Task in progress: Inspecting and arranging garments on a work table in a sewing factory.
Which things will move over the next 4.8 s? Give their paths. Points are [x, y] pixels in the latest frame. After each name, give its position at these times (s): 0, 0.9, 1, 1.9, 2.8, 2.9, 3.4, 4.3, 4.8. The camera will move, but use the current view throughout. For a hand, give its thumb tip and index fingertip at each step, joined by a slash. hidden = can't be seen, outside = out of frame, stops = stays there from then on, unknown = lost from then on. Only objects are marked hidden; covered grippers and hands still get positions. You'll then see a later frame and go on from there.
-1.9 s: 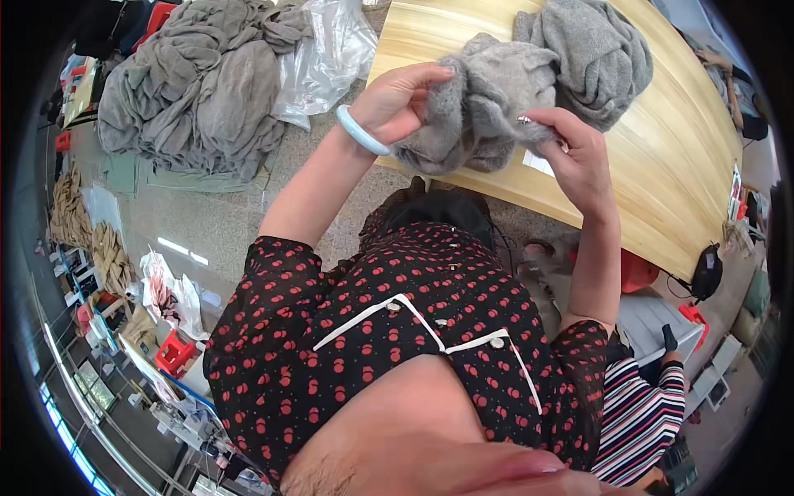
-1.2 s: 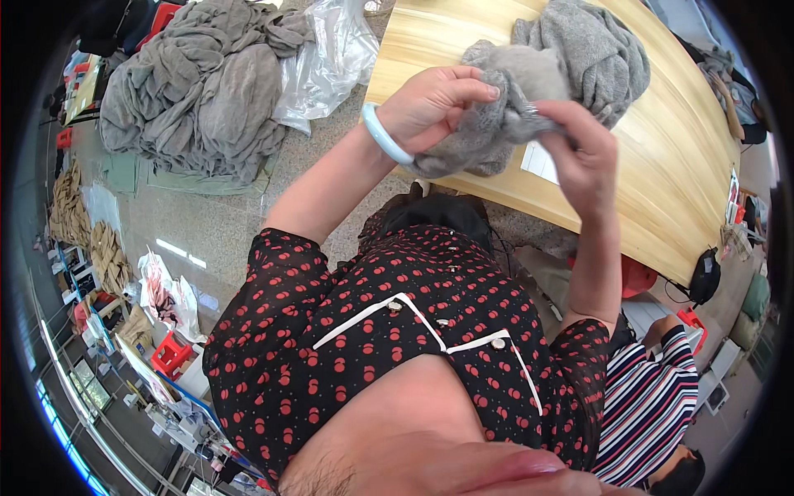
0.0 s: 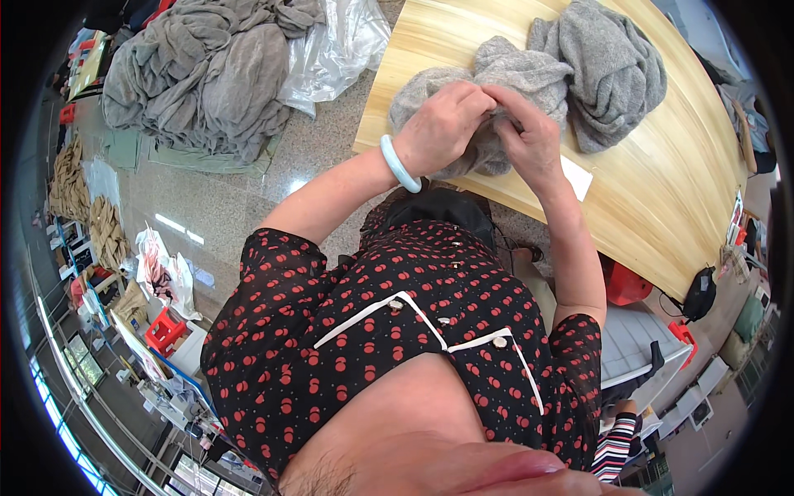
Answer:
left hand: [480, 115]/[489, 105] [484, 113]/[493, 107] [486, 112]/[494, 105] [487, 112]/[481, 106] [481, 107]/[473, 104] [485, 111]/[480, 105] [493, 96]/[500, 92] [421, 117]/[421, 116] [476, 109]/[477, 108]
right hand: [503, 117]/[495, 94] [515, 124]/[508, 105] [514, 121]/[508, 103] [515, 122]/[509, 104] [506, 104]/[499, 89] [508, 108]/[501, 94] [515, 114]/[512, 102] [546, 125]/[542, 113] [522, 133]/[513, 115]

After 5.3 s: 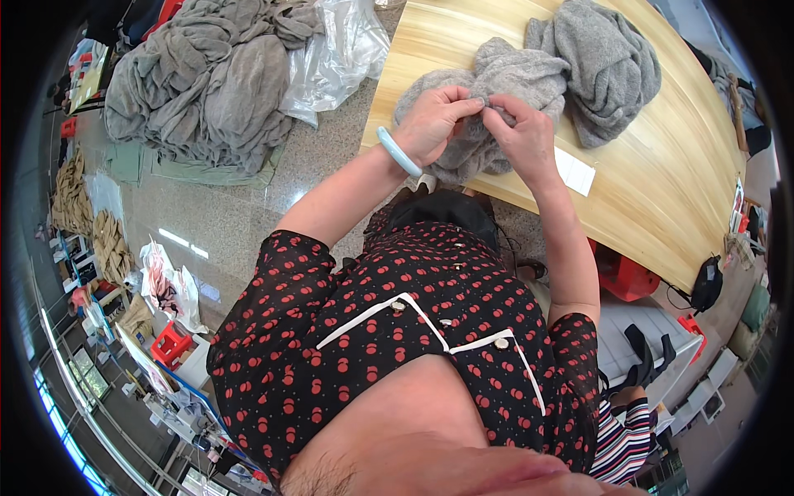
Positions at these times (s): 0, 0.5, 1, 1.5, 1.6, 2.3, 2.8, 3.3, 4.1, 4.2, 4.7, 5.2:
grey fuzzy knit cardigan: [484, 103] [486, 103] [482, 104] [488, 113] [489, 109] [493, 121] [493, 119] [484, 112] [488, 105] [486, 103] [486, 107] [479, 122]
left hand: [480, 103]/[478, 108] [476, 104]/[471, 105] [465, 125]/[460, 122] [460, 76]/[475, 76] [450, 55]/[465, 56] [497, 86]/[505, 89] [485, 104]/[486, 98] [470, 106]/[482, 95] [480, 102]/[484, 96] [478, 102]/[480, 96] [485, 112]/[483, 109] [482, 101]/[494, 92]
right hand: [488, 112]/[490, 102] [487, 107]/[486, 100] [478, 131]/[478, 128] [553, 121]/[550, 115] [570, 111]/[565, 100] [530, 125]/[520, 99] [507, 115]/[503, 98] [498, 110]/[487, 85] [501, 109]/[495, 92] [500, 110]/[495, 92] [511, 114]/[504, 98] [509, 113]/[507, 95]

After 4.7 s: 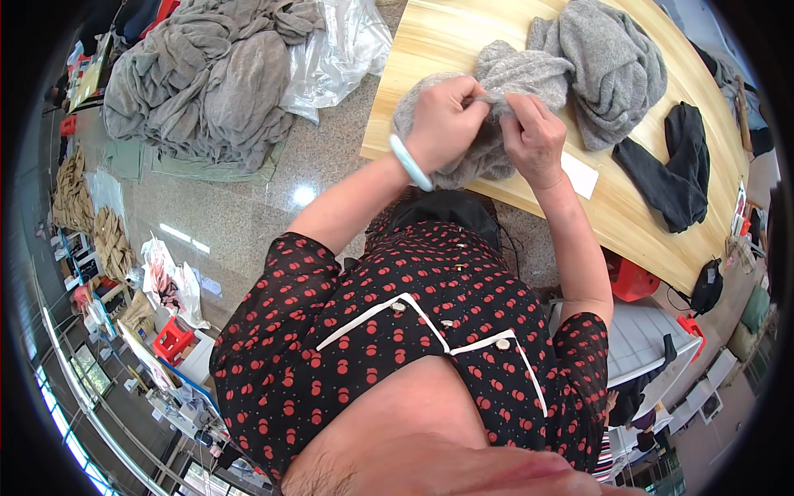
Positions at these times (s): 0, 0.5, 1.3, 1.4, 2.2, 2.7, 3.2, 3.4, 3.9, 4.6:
grey fuzzy knit cardigan: [490, 107] [482, 121] [482, 121] [482, 120] [538, 95] [489, 117] [490, 122] [492, 120] [494, 114] [503, 128]
left hand: [489, 111]/[486, 109] [485, 100]/[498, 91] [454, 123]/[453, 126] [447, 125]/[443, 129] outside/[532, 2] [467, 102]/[464, 101] [496, 101]/[496, 103] [490, 104]/[488, 102] [477, 122]/[472, 126] [478, 96]/[484, 90]
right hand: [515, 114]/[508, 97] [513, 113]/[511, 95] [535, 115]/[524, 96] [543, 120]/[532, 100] [704, 99]/[706, 83] [530, 121]/[536, 108] [499, 107]/[499, 102] [501, 106]/[500, 100] [508, 143]/[515, 127] [586, 123]/[588, 105]

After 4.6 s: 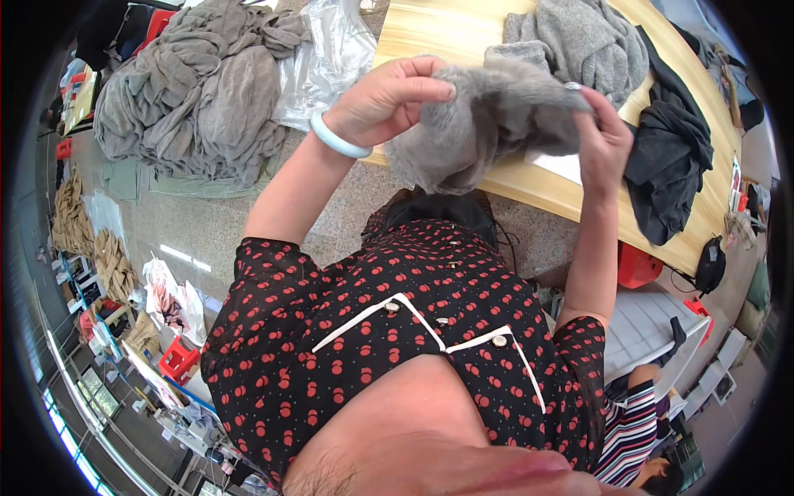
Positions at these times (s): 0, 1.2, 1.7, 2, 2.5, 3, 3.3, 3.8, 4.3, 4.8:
grey fuzzy knit cardigan: [484, 122] [471, 116] [466, 117] [465, 118] [466, 114] [465, 117] [463, 118] [462, 122] [460, 120] [474, 109]
left hand: [453, 90]/[460, 84] [465, 108]/[466, 96] [452, 101]/[462, 92] [455, 99]/[460, 92] [455, 83]/[457, 78] [454, 83]/[459, 79] [455, 86]/[455, 77] [458, 117]/[459, 114] [402, 166]/[405, 155] [410, 147]/[405, 140]
right hand: [570, 109]/[571, 91] [482, 107]/[477, 93] [483, 104]/[472, 86] [484, 98]/[476, 87] [477, 88]/[474, 76] [473, 89]/[474, 86] [479, 91]/[478, 80] [492, 121]/[480, 104] [489, 147]/[497, 135] [561, 92]/[567, 78]

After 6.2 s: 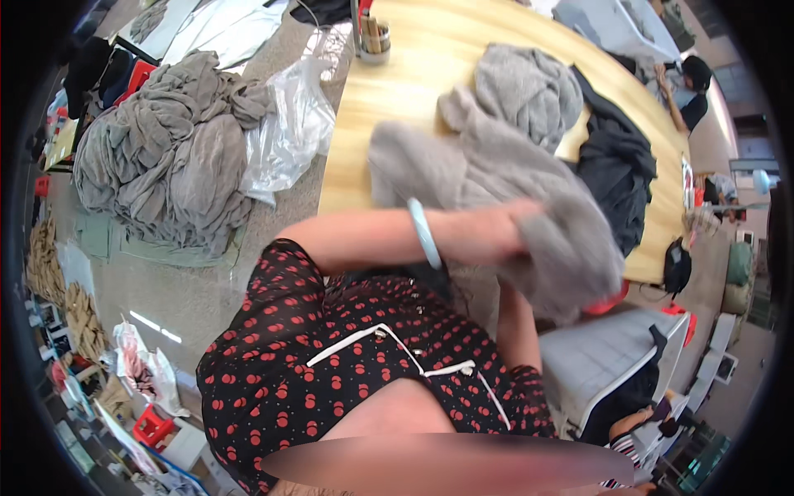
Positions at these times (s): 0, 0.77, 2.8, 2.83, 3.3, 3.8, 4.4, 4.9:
grey fuzzy knit cardigan: [509, 192] [570, 181] hidden hidden hidden hidden hidden hidden
grey fuzzy knit cardigan: [530, 93] [530, 93] [428, 176] [425, 179] [442, 189] [479, 155] [515, 74] [488, 138]
left hand: [555, 251]/[578, 219] [345, 222]/[346, 227] [411, 221]/[388, 198] [406, 226]/[383, 204] [366, 214]/[358, 205] [391, 159]/[377, 143] outside [446, 80]/[453, 87]
right hand: [507, 224]/[541, 207] [605, 68]/[605, 71] [388, 114]/[373, 107] [386, 116]/[371, 109] [539, 90]/[542, 86] [645, 139]/[641, 131] [718, 149]/[709, 133] [564, 108]/[559, 102]

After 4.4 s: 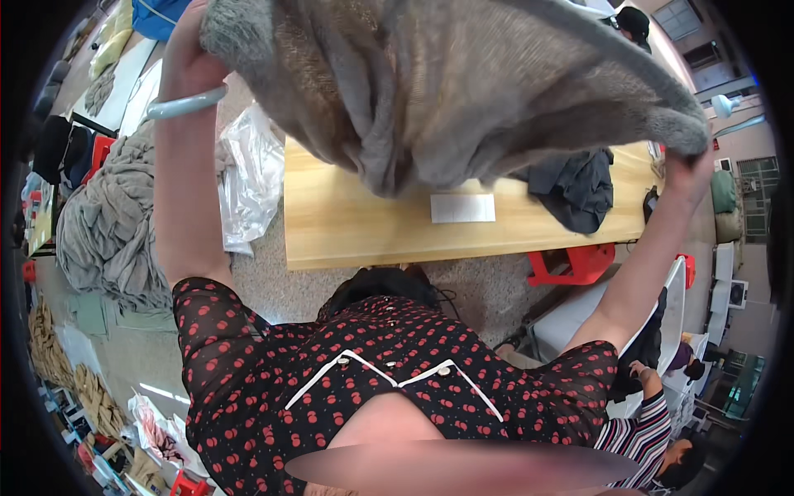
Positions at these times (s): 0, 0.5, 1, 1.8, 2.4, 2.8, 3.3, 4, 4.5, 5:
grey fuzzy knit cardigan: [440, 87] [431, 157] [398, 203] [413, 203] [407, 215] [392, 193] [379, 190] [389, 190] [388, 199] [386, 202]
left hand: [245, 11]/outside [374, 107]/[384, 112] [359, 217]/[364, 220] [396, 174]/[392, 178] [379, 209]/[376, 212] [252, 147]/[264, 138] [192, 157]/[199, 148] [285, 160]/[296, 155] [382, 196]/[383, 197] [370, 213]/[368, 205]
right hand: [692, 120]/[680, 103] [507, 109]/[502, 103] [392, 269]/[382, 258] [405, 172]/[406, 172] [384, 210]/[385, 209] [471, 194]/[476, 177] [529, 170]/[539, 175] [479, 159]/[479, 154] [407, 202]/[399, 190] [389, 209]/[383, 197]

